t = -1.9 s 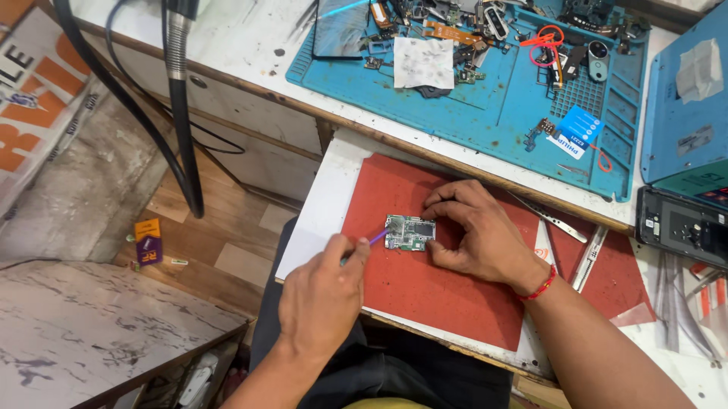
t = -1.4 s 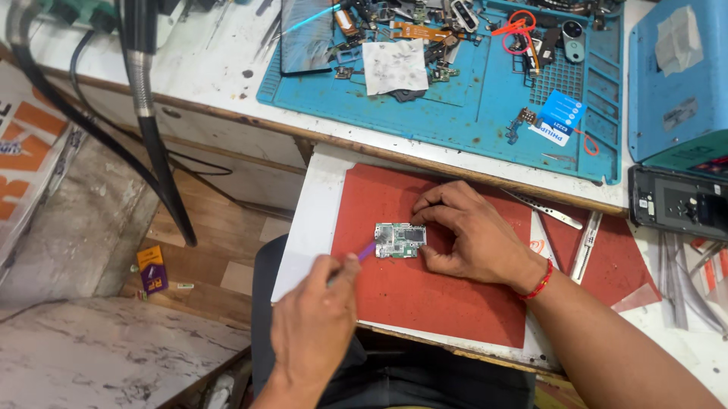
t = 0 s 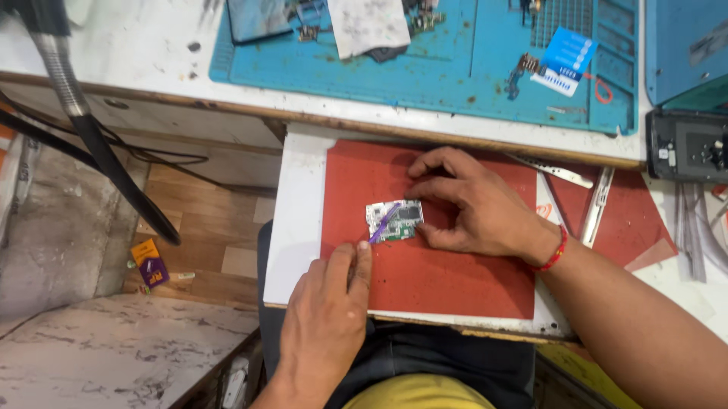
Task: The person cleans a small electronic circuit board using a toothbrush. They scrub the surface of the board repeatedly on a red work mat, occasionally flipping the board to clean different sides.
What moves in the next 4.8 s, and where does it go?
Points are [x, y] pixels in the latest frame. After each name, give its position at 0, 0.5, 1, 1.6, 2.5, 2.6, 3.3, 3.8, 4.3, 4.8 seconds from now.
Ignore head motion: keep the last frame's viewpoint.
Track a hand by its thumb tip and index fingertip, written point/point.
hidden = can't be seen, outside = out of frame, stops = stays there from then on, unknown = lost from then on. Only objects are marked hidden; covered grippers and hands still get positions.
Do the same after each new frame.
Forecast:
purple toothbrush: [373, 240] [370, 225] [339, 242] [358, 244] [354, 245] [372, 257] [360, 247] [342, 235] [345, 239] [334, 235]
left hand: [353, 275]/[361, 240] [352, 272]/[352, 233] [326, 266]/[329, 245] [348, 267]/[349, 251] [348, 272]/[353, 253] [353, 283]/[362, 260] [341, 267]/[346, 251] [333, 254]/[330, 257] [334, 258]/[335, 241] [320, 256]/[326, 240]
right hand: [426, 233]/[416, 198] [422, 228]/[411, 199] [424, 226]/[410, 200] [424, 229]/[407, 200] [426, 230]/[410, 201] [424, 233]/[407, 197] [413, 230]/[399, 194] [417, 230]/[401, 198] stops

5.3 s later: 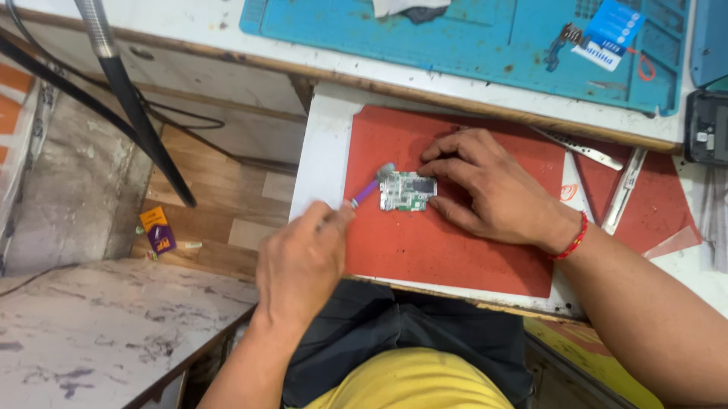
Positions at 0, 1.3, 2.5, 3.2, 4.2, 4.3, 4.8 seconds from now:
purple toothbrush: [356, 202] [378, 226] [368, 217] [370, 212] [365, 206] [381, 221] [379, 220]
left hand: [338, 225]/[346, 208] [357, 246]/[366, 229] [354, 237]/[359, 223] [355, 232]/[362, 216] [350, 224]/[357, 211] [360, 241]/[370, 220] [358, 236]/[371, 221]

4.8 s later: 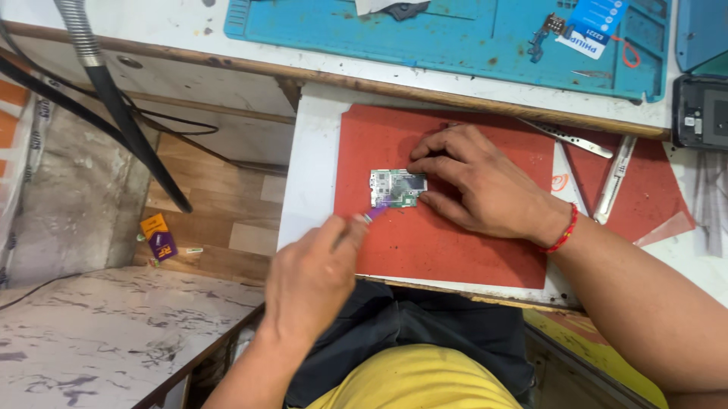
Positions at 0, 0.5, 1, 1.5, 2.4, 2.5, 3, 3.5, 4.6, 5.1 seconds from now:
purple toothbrush: [370, 216] [359, 210] [351, 208] [344, 206] [357, 214] [340, 201] [344, 200] [337, 201] [333, 214] [357, 216]
small green circuit board: [398, 187] [396, 189] [393, 190] [390, 189] [389, 187] [390, 188] [391, 187] [391, 188] [345, 205] [345, 205]
left hand: [349, 232]/[361, 217] [345, 228]/[352, 214] [338, 226]/[342, 222] [332, 228]/[337, 210] [339, 233]/[349, 222] [326, 223]/[336, 204] [334, 220]/[337, 206] [330, 218]/[332, 206] [330, 231]/[333, 219] [343, 228]/[345, 220]

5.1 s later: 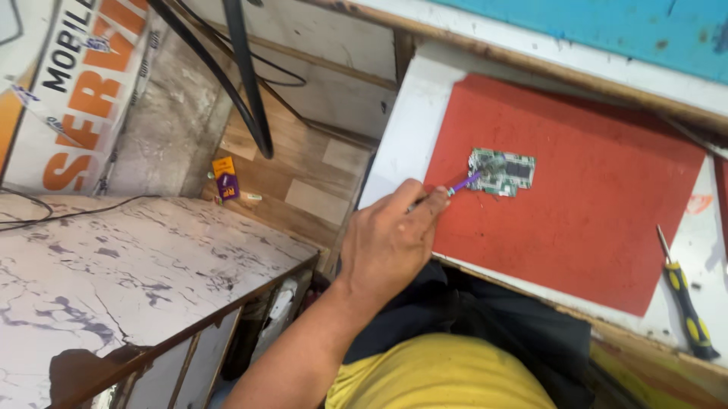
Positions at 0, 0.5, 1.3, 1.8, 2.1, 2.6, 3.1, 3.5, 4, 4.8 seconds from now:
purple toothbrush: [453, 190] [451, 186] [446, 173] [450, 183] [447, 177] [447, 177] [441, 181] [463, 204] [464, 206] [451, 189]
small green circuit board: [500, 172] [500, 172] [537, 152] [550, 153] [540, 156] [536, 158] [530, 159] [527, 159] [528, 158] [537, 157]

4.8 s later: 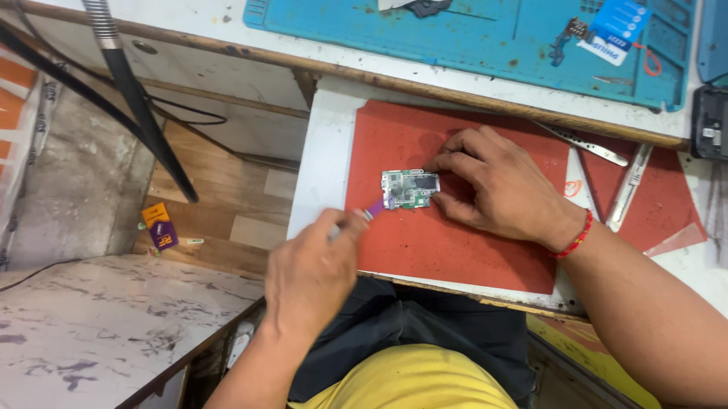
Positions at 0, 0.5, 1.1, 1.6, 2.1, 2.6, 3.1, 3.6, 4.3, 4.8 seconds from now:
left hand: [348, 231]/[357, 216] [354, 229]/[359, 215] [358, 234]/[365, 220] [362, 234]/[365, 223] [358, 234]/[363, 219] [359, 244]/[367, 224] [355, 243]/[364, 223] [355, 238]/[363, 217] [361, 230]/[363, 216] [360, 236]/[364, 219]

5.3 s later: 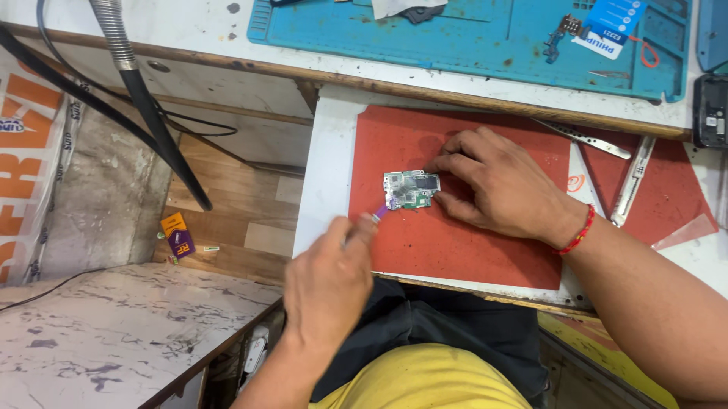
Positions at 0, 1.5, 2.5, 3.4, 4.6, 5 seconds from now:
purple toothbrush: [377, 216] [379, 219] [386, 224] [366, 208] [362, 205] [385, 224]

